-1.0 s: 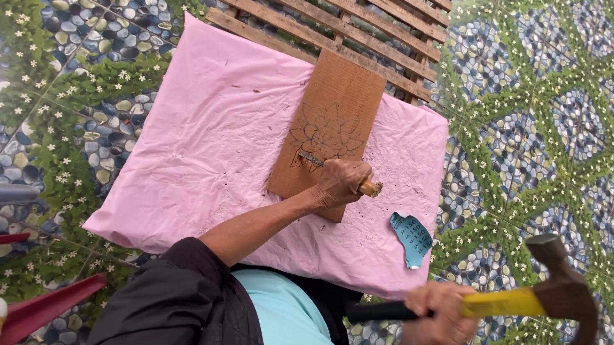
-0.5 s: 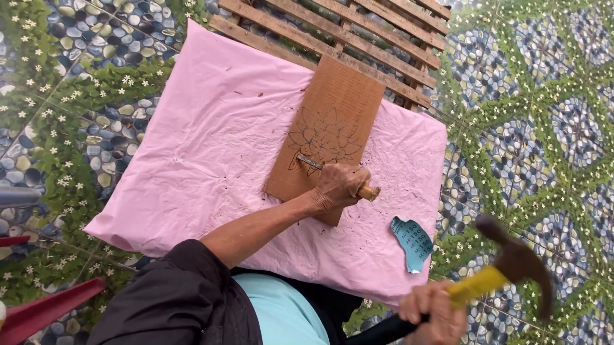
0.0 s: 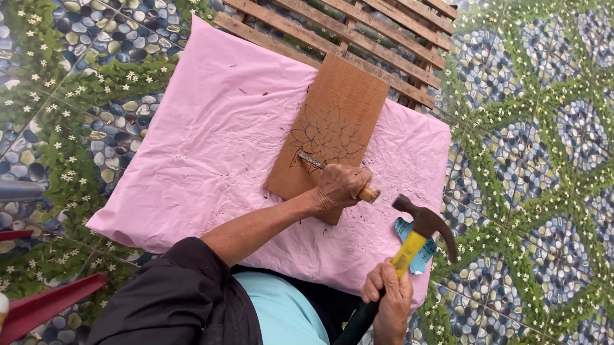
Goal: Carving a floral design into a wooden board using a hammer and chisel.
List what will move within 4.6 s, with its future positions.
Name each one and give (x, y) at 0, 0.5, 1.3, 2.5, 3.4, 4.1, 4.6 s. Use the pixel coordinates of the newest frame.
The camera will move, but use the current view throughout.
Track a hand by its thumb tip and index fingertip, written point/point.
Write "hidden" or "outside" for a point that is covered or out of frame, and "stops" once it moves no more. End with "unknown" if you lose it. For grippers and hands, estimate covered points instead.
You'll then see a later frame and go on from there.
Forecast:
claw hammer with yellow and black handle: (407, 255) (404, 255) (392, 248) (423, 256) (385, 242) (458, 275) (400, 249)
left hand: (380, 190)/(357, 185) (378, 191)/(358, 186) (374, 174)/(357, 176) (369, 174)/(356, 176) (372, 173)/(349, 175) (364, 173)/(352, 175) (367, 171)/(351, 173)
right hand: (388, 267)/(384, 261) (384, 268)/(381, 264) (373, 263)/(372, 256) (398, 266)/(393, 267) (370, 259)/(366, 253) (425, 285)/(424, 286) (379, 262)/(377, 255)

